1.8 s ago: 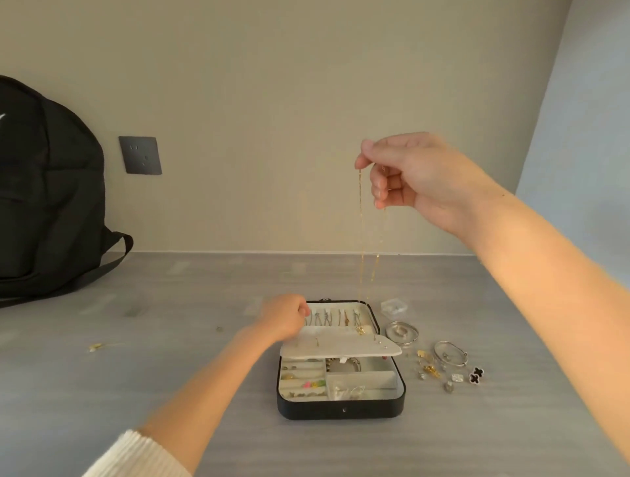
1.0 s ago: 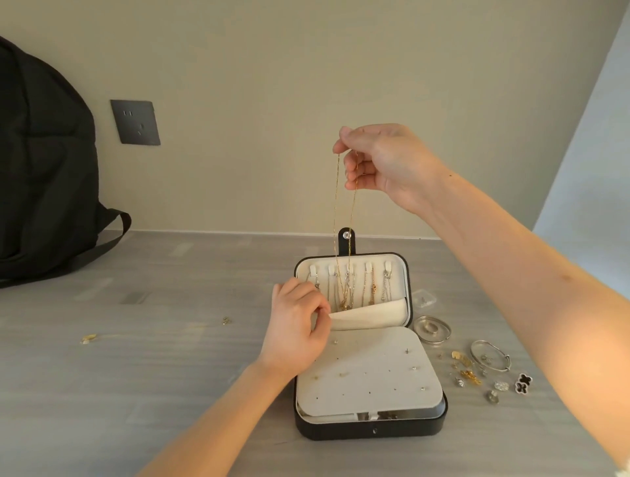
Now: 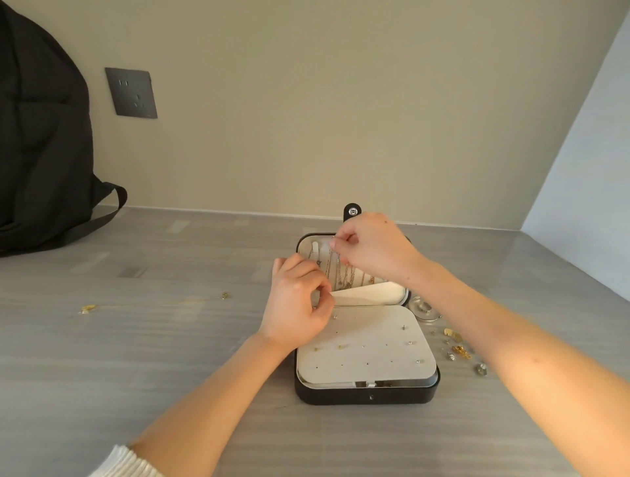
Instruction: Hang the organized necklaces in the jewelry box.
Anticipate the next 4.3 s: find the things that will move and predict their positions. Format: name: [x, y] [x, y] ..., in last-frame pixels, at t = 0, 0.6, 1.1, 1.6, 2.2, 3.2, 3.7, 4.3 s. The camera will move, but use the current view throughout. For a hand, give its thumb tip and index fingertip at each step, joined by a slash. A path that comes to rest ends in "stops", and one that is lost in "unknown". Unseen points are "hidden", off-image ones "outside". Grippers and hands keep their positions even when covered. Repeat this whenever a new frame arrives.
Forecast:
thin silver necklace: [157, 304] [157, 304] [157, 304] [157, 304] [136, 307] [172, 473] [425, 353] [430, 240]
left hand: [324, 287]/[325, 295] [323, 288]/[324, 295] [323, 281]/[320, 295] [162, 284]/[173, 284] [101, 301]/[88, 312] [250, 194]/[242, 199] [258, 181]/[255, 183] [337, 264]/[339, 263]
right hand: [330, 238]/[336, 254] [325, 234]/[349, 217] [345, 228]/[346, 226] [260, 253]/[261, 259] [197, 288]/[201, 294] [239, 338]/[228, 360] [478, 327]/[466, 333] [406, 120]/[396, 137]

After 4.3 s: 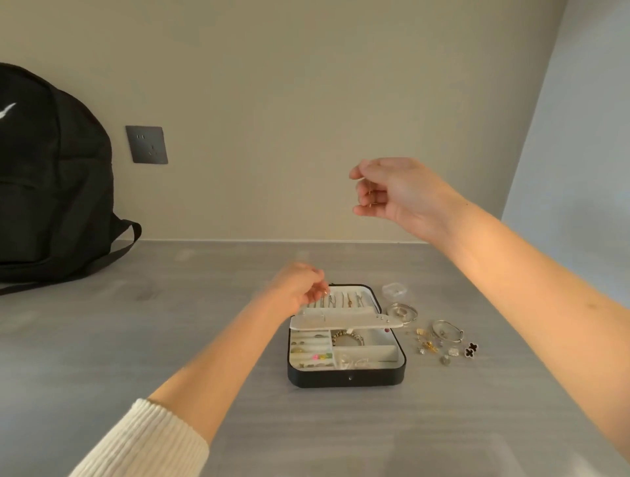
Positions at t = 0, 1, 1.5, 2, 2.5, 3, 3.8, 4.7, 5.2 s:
thin silver necklace: [362, 246] [340, 225] [337, 244] [345, 238] [337, 237] [331, 263] [324, 271] stops
left hand: [321, 277]/[322, 276] [321, 296]/[325, 302] [325, 297]/[326, 303] [325, 297]/[327, 303] [324, 297]/[325, 303] [322, 300]/[325, 303] [321, 303]/[323, 305] stops
right hand: [356, 165]/[349, 177] [337, 171]/[332, 183] [332, 196]/[329, 208] [341, 179]/[335, 192] [335, 177]/[331, 190] [329, 242]/[332, 254] [323, 263]/[337, 266] [327, 261]/[332, 262] [325, 256]/[336, 258]

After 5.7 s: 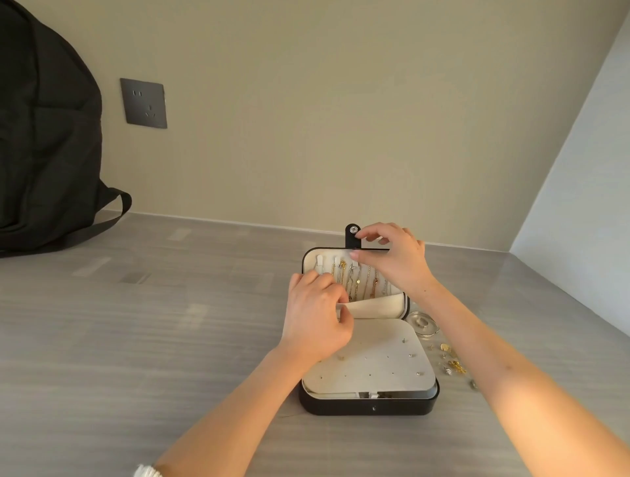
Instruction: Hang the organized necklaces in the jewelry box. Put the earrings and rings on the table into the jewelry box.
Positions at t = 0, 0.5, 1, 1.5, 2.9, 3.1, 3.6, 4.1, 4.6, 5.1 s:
thick silver bangle: [423, 324] [423, 324] [423, 324] [418, 322] [374, 350] stops
thin silver bangle: [475, 349] [475, 349] [475, 349] [475, 349] [475, 349] [465, 351] [406, 344] [377, 350] stops
wide metal ring: [425, 322] [425, 322] [425, 322] [425, 322] [425, 322] [425, 322] [423, 323] [421, 323] [420, 323] [315, 337]
left hand: [340, 311]/[343, 311] [346, 303]/[347, 300] [304, 325]/[329, 312] [319, 294]/[323, 295] [311, 305]/[308, 296] [312, 305]/[310, 299] [311, 305]/[314, 307] [314, 307]/[316, 308] [315, 308]/[319, 311] [307, 308]/[313, 301]
right hand: [347, 251]/[354, 236] [432, 294]/[426, 297] [424, 322]/[417, 319] [424, 321]/[414, 326] [466, 337]/[477, 349] [457, 342]/[478, 350] [411, 322]/[420, 327] [407, 318]/[404, 327] [416, 315]/[423, 323] [311, 333]/[318, 339]

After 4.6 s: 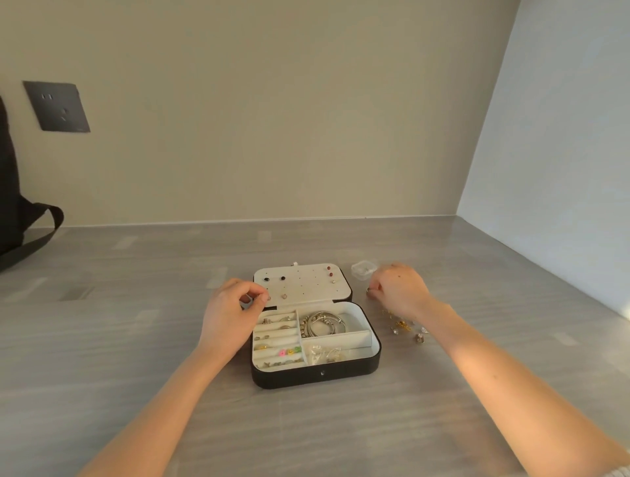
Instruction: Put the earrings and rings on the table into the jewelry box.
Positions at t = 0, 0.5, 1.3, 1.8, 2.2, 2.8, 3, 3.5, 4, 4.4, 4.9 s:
wide metal ring: [371, 293] [263, 322] [263, 323] [263, 323] [263, 323] [263, 323] [263, 323] [263, 323] hidden hidden hidden
pale gold ring: [392, 311] [392, 311] [392, 311] [388, 311] [283, 325] [269, 342] [270, 344] [276, 345] [276, 345] [276, 345] hidden
small silver ring: hidden hidden hidden hidden hidden hidden hidden [400, 314] [312, 325] [290, 336] [285, 344]
left hand: [265, 294]/[269, 297] [255, 296]/[260, 287] [261, 294]/[267, 286] [266, 297]/[271, 290] [259, 293]/[265, 286] [260, 286]/[263, 281] [261, 285]/[265, 281] [275, 295]/[280, 291] [267, 319]/[273, 297] [267, 316]/[271, 291] [268, 313]/[274, 298]
right hand: [367, 286]/[374, 292] [259, 318]/[268, 323] [359, 271]/[360, 281] [384, 301]/[388, 309] [276, 323]/[279, 324] [260, 340]/[267, 340] [262, 344]/[272, 332] [397, 302]/[398, 311] [310, 323]/[308, 326] [282, 334]/[282, 332] [276, 337]/[286, 334]

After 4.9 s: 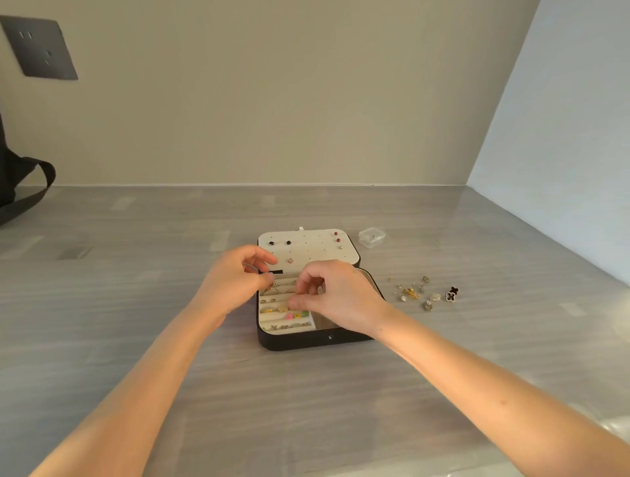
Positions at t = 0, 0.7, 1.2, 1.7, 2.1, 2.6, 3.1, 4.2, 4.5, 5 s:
ornate silver ring: [425, 279] [428, 281] [445, 250] [362, 252] [295, 285] [292, 295] [291, 297] hidden hidden hidden
left hand: [273, 277]/[280, 261] [402, 245]/[405, 246] [440, 247]/[441, 245] [357, 252]/[354, 250] [282, 264]/[284, 265] [291, 285]/[287, 283] [298, 293]/[295, 290] [338, 262]/[337, 264] [403, 268]/[399, 268] [382, 252]/[388, 253]
right hand: [282, 300]/[293, 297] [422, 276]/[422, 280] [431, 252]/[435, 259] [351, 252]/[351, 258] [289, 286]/[289, 282] [288, 297]/[292, 292] [324, 263]/[327, 265] [423, 256]/[420, 264] [442, 265]/[438, 269] [417, 280]/[428, 287]

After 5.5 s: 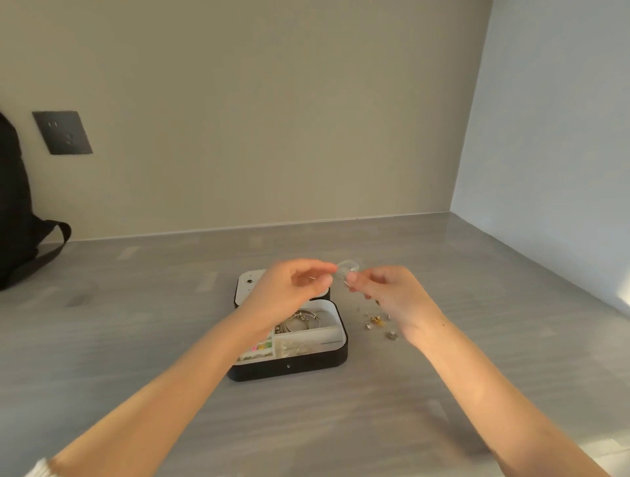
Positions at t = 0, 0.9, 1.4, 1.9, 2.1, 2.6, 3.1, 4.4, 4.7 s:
small stud earring: [348, 282] [264, 281] [271, 294] [308, 248] [294, 252] [273, 265] [274, 258] [235, 260] [235, 258]
left hand: [334, 278]/[344, 269] [262, 277]/[266, 289] [274, 293]/[271, 299] [236, 258]/[237, 267] [214, 253]/[220, 268] [205, 262]/[210, 262] [207, 260]/[209, 261] [231, 246]/[234, 243] [231, 247]/[235, 244]
right hand: [345, 272]/[347, 286] [263, 285]/[256, 296] [270, 295]/[279, 305] [303, 244]/[302, 257] [296, 255]/[300, 270] [284, 262]/[285, 262] [276, 258]/[293, 270] [239, 255]/[245, 263] [236, 257]/[245, 261]

